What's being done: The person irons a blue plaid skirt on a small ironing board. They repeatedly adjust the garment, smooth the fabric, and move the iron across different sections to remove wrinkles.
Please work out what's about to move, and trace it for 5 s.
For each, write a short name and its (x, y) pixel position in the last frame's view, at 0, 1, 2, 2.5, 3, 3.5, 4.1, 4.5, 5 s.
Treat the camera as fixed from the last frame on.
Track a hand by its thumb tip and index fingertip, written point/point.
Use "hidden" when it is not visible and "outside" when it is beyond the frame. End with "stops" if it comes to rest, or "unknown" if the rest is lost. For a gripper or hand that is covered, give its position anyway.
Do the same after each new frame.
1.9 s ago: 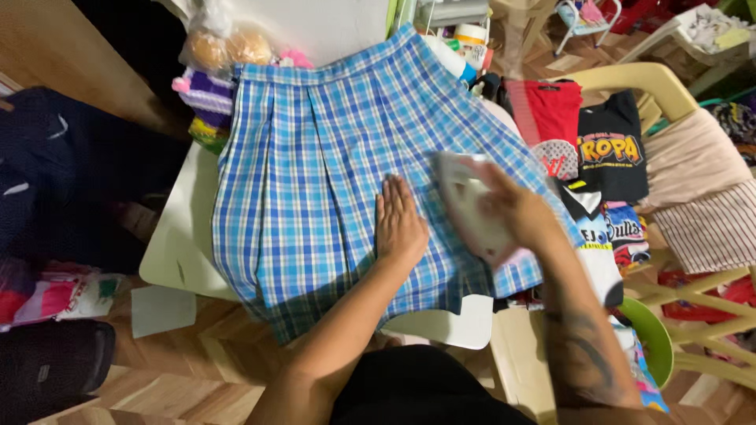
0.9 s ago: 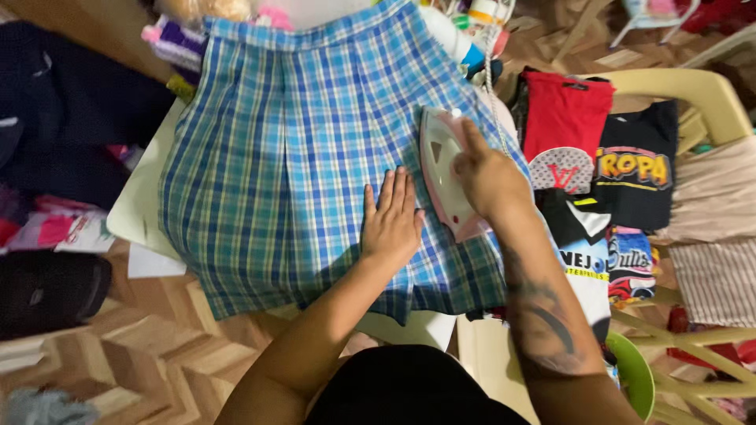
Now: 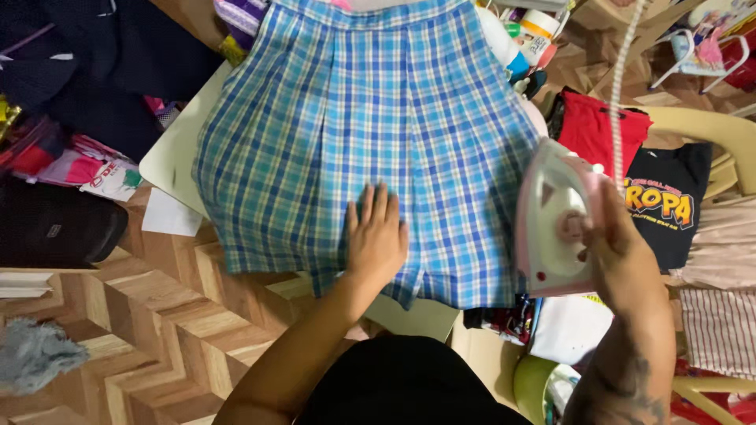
pink and white iron: (562, 221) (494, 202) (492, 192) stops
left hand: (403, 225)/(391, 196) (393, 294)/(407, 273) (374, 303)/(376, 302) (395, 327)/(392, 321) (410, 216)/(420, 221) (388, 202)/(414, 199) (411, 165)/(414, 170) (407, 218)/(405, 190) (427, 266)/(423, 222)
right hand: (585, 223)/(603, 183) (490, 208)/(489, 170) (402, 294)/(419, 276) (413, 290)/(426, 277) (419, 296)/(426, 289) (405, 300)/(419, 288) (416, 299)/(426, 286) (414, 298)/(419, 289) (462, 268)/(462, 248)

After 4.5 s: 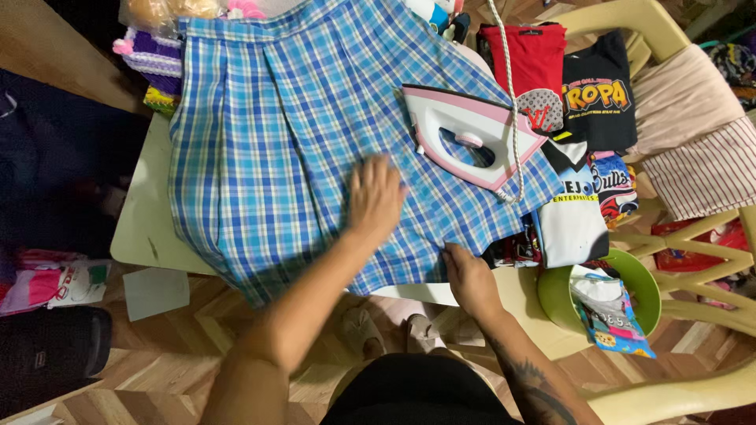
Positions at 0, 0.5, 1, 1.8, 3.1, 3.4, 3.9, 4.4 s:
pink and white iron: (470, 138) (470, 138) (477, 135) (405, 190) (381, 170) (417, 187) (467, 179) (514, 106)
left hand: (410, 189)/(396, 164) (446, 223)/(426, 186) (423, 225)/(417, 208) (358, 263)/(337, 258) (350, 202)/(320, 178) (352, 199)/(322, 178) (378, 199)/(352, 175) (446, 234)/(440, 213)
right hand: (446, 256)/(447, 247) (481, 209)/(475, 191) (498, 130)/(500, 128) (401, 178)/(395, 139) (381, 156)/(379, 114) (412, 172)/(405, 127) (470, 167)/(462, 132) (491, 137)/(478, 115)

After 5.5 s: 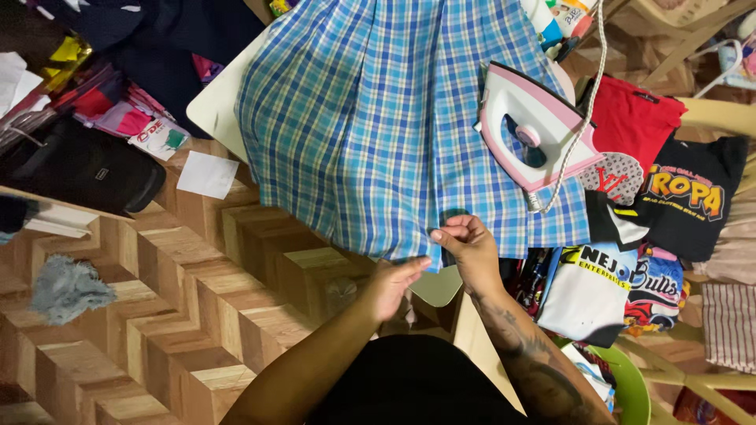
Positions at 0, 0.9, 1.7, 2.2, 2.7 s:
blue plaid skirt: (402, 118) (413, 113) (419, 110) (419, 114) (417, 121)
left hand: (421, 261)/(421, 255) (444, 153)/(463, 151) (449, 114)/(456, 112) (453, 115)/(460, 117) (465, 126)/(459, 122)
right hand: (437, 234)/(449, 223) (457, 241)/(466, 231) (456, 275)/(466, 269) (458, 283)/(460, 279) (455, 287)/(453, 290)

